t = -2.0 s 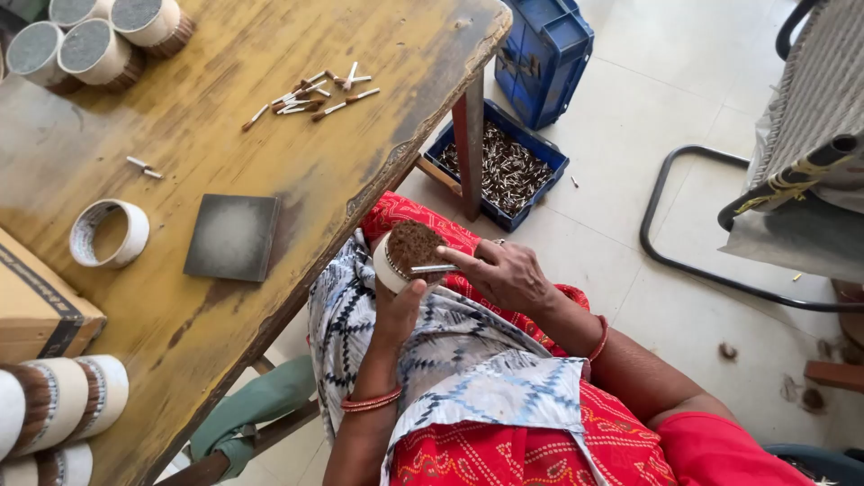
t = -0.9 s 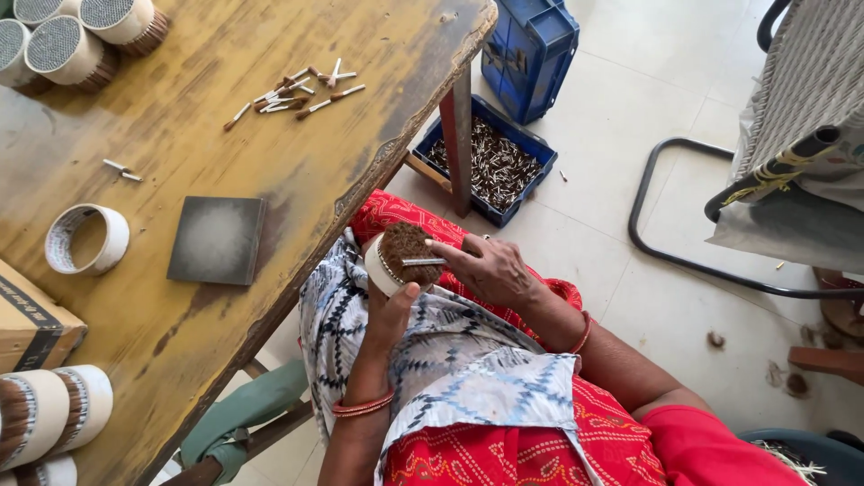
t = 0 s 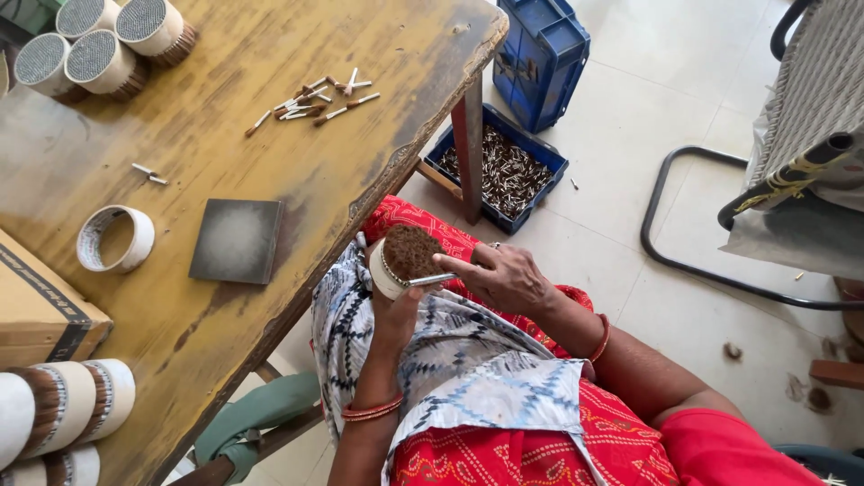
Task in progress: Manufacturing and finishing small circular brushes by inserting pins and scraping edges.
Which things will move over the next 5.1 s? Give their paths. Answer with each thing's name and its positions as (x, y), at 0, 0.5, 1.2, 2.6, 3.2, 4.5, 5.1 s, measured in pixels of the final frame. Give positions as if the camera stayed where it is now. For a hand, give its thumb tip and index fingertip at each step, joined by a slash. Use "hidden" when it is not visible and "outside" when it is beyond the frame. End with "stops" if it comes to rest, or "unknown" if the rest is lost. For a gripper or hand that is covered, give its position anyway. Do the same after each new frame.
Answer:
metal comb with dark handle: (444, 277) (446, 247) (420, 252) (427, 241) (455, 251) (445, 250) (457, 266)
round bristle bundle in white ring: (406, 262) (428, 264) (245, 206) outside outside stops
round bristle bundle in white ring: (104, 63) (104, 63) (104, 63) (104, 63) (104, 63) (185, 128) (240, 185)
round bristle bundle in white ring: (154, 28) (154, 28) (154, 28) (154, 28) (154, 28) (239, 77) (263, 105)
round bristle bundle in white ring: (86, 16) (86, 16) (86, 16) (86, 16) hidden (174, 56) (202, 107)
round bristle bundle in white ring: (45, 65) (45, 65) (45, 65) (45, 65) (45, 65) (117, 102) (155, 153)
left hand: (417, 284)/(395, 241) (435, 291)/(408, 241) (251, 234)/(158, 238) outside (158, 148)/(83, 117) (192, 53)/(161, 39) (287, 201)/(212, 136)
right hand: (460, 274)/(438, 254) (456, 263)/(437, 232) (424, 267)/(406, 263) (430, 251)/(411, 249) (459, 261)/(437, 260) (452, 251)/(430, 252) (462, 271)/(440, 270)

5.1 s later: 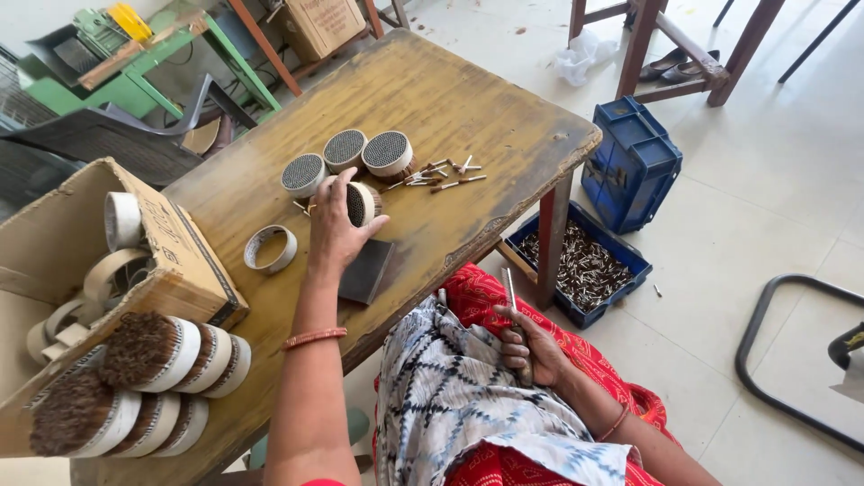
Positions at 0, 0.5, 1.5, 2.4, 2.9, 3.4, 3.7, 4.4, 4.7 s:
metal comb with dark handle: (513, 308) (579, 280) (555, 296) (590, 259) (738, 257) (698, 249) (606, 269) (541, 284) (571, 257)
round bristle bundle in white ring: (359, 204) (521, 290) (526, 284) (512, 285) (501, 288) (514, 284) (508, 281) (511, 288) (494, 285)
left hand: (388, 221)/(350, 167) (490, 266)/(537, 262) (531, 291)/(525, 270) (484, 277)/(529, 276) (480, 278)/(519, 274) (521, 293)/(527, 284) (507, 289)/(517, 279) (522, 308)/(519, 278) (506, 306)/(502, 278)
right hand: (517, 312)/(497, 309) (578, 289)/(562, 280) (569, 309)/(561, 283) (575, 286)/(566, 270) (705, 264)/(702, 255) (695, 273)/(683, 257) (613, 289)/(614, 262) (557, 301)/(550, 276) (579, 274)/(579, 256)

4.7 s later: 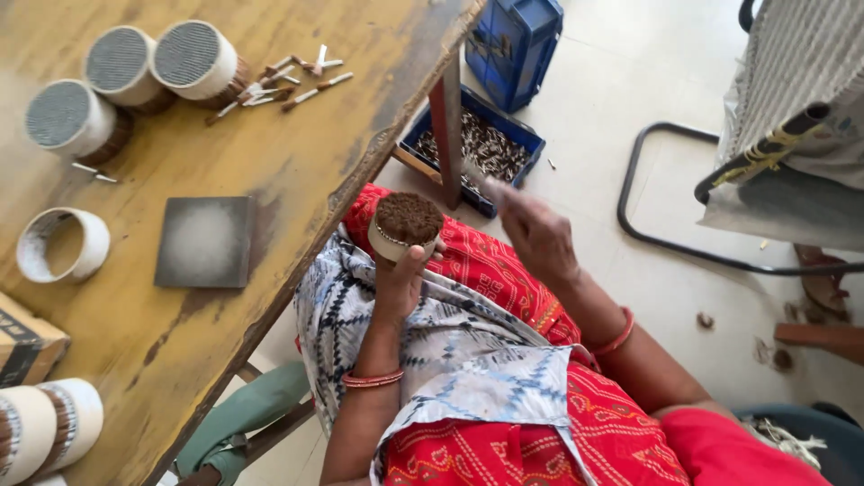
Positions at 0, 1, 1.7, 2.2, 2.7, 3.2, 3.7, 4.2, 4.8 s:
metal comb with dark handle: (489, 185) (435, 250) (437, 233) (461, 233) (438, 230) (443, 260) (441, 220) (442, 261) (439, 229)
round bristle bundle in white ring: (405, 227) (400, 235) (405, 247) (393, 235) (405, 237) (398, 237) (416, 247) (400, 240) (409, 249)
left hand: (423, 254)/(413, 216) (415, 255)/(395, 216) (414, 267)/(399, 216) (400, 267)/(395, 223) (416, 265)/(397, 213) (410, 268)/(404, 229) (425, 276)/(409, 218) (408, 270)/(385, 223) (417, 280)/(407, 224)
right hand: (501, 206)/(498, 183) (457, 256)/(436, 231) (463, 245)/(439, 224) (483, 228)/(468, 200) (456, 235)/(437, 208) (468, 254)/(449, 235) (460, 227)/(440, 203) (462, 257)/(440, 239) (459, 231)/(437, 205)

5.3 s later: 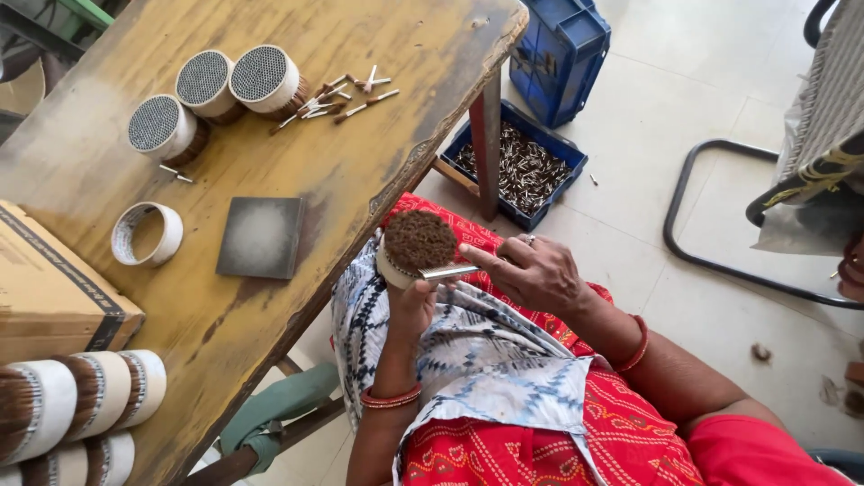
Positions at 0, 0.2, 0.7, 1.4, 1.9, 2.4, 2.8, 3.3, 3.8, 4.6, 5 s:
metal comb with dark handle: (460, 270) (462, 255) (541, 154) (471, 277) (501, 273) (508, 290) (507, 227) (430, 307) (440, 205) (432, 292) (498, 156)
round bristle bundle in white ring: (416, 248) (430, 264) (421, 268) (434, 296) (464, 291) (470, 291) (432, 277) (398, 278) (420, 296) (399, 284) (419, 309)
left hand: (422, 281)/(418, 244) (436, 289)/(428, 239) (429, 306)/(415, 238) (481, 333)/(396, 275) (494, 349)/(440, 258) (499, 347)/(450, 258) (477, 311)/(396, 255) (435, 310)/(373, 255) (451, 329)/(396, 261) (430, 314)/(383, 254) (441, 346)/(396, 265)
right hand: (485, 268)/(462, 247) (479, 259)/(459, 233) (547, 186)/(542, 156) (469, 303)/(450, 283) (498, 293)/(490, 277) (494, 311)/(479, 272) (516, 252)/(501, 220) (466, 297)/(435, 280) (477, 225)/(465, 194) (461, 281)/(432, 260) (511, 182)/(508, 150)

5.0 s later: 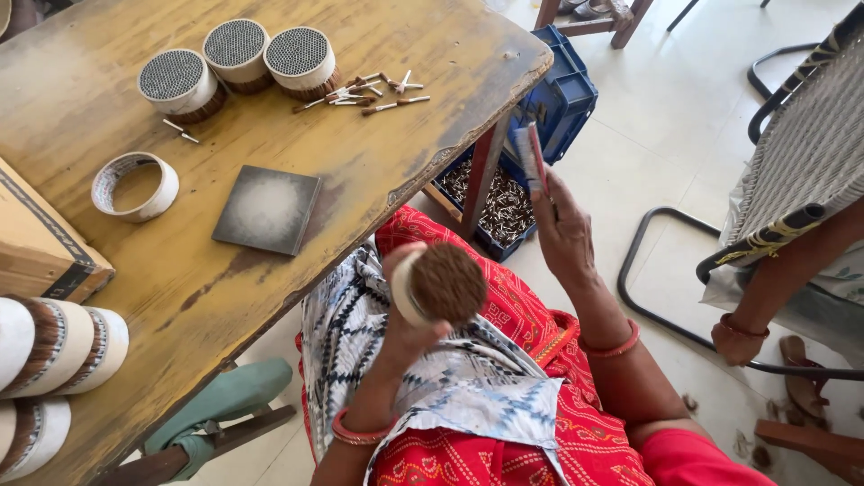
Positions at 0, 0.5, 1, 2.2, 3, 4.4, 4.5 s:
metal comb with dark handle: (535, 165) (454, 283) (486, 240) (486, 47) (477, 25) stops
round bristle bundle in white ring: (437, 285) (414, 262) (414, 262) (400, 192) (345, 136) (342, 139) (337, 140)
left hand: (455, 321)/(421, 242) (433, 293)/(392, 232) (422, 294)/(395, 230) (437, 224)/(370, 154) (373, 178)/(315, 103) (373, 175)/(299, 76) (378, 179)/(302, 76)
right hand: (535, 193)/(538, 165) (471, 286)/(451, 258) (497, 252)/(492, 220) (493, 81)/(498, 49) (379, 163)/(343, 118) (355, 140)/(324, 98) (332, 157)/(316, 76)

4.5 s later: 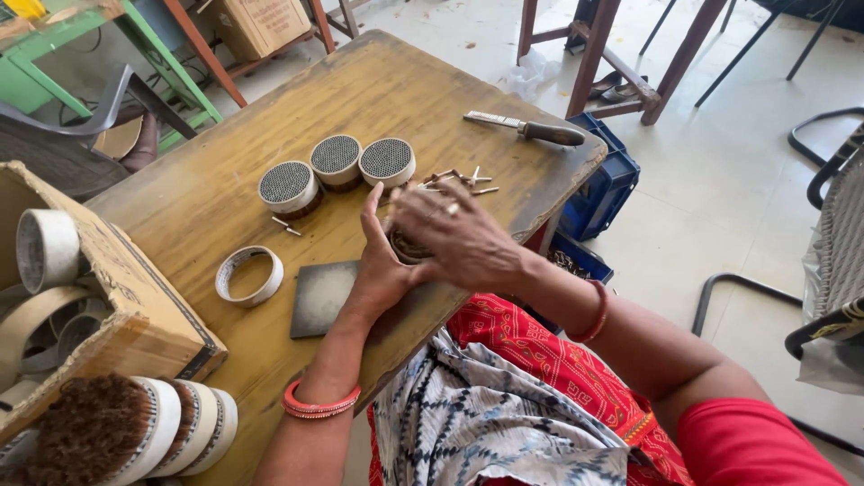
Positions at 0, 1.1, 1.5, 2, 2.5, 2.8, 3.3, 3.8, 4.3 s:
small bristle tuft with metal ferrule: hidden hidden (404, 192) (383, 216) (378, 213) (386, 212) hidden hidden hidden
left hand: (447, 269)/(378, 187) (403, 231)/(358, 197) (400, 226)/(375, 200) (379, 220)/(374, 217) (372, 223)/(366, 216) (376, 227)/(369, 220) (389, 227)/(377, 209) (437, 257)/(393, 206) (444, 266)/(395, 200)
right hand: (412, 255)/(399, 190) (434, 197)/(438, 191) (421, 187)/(423, 185) (414, 203)/(407, 198) (402, 238)/(392, 213) (428, 202)/(427, 192) (433, 211)/(429, 208) (464, 242)/(464, 242) (436, 254)/(432, 255)

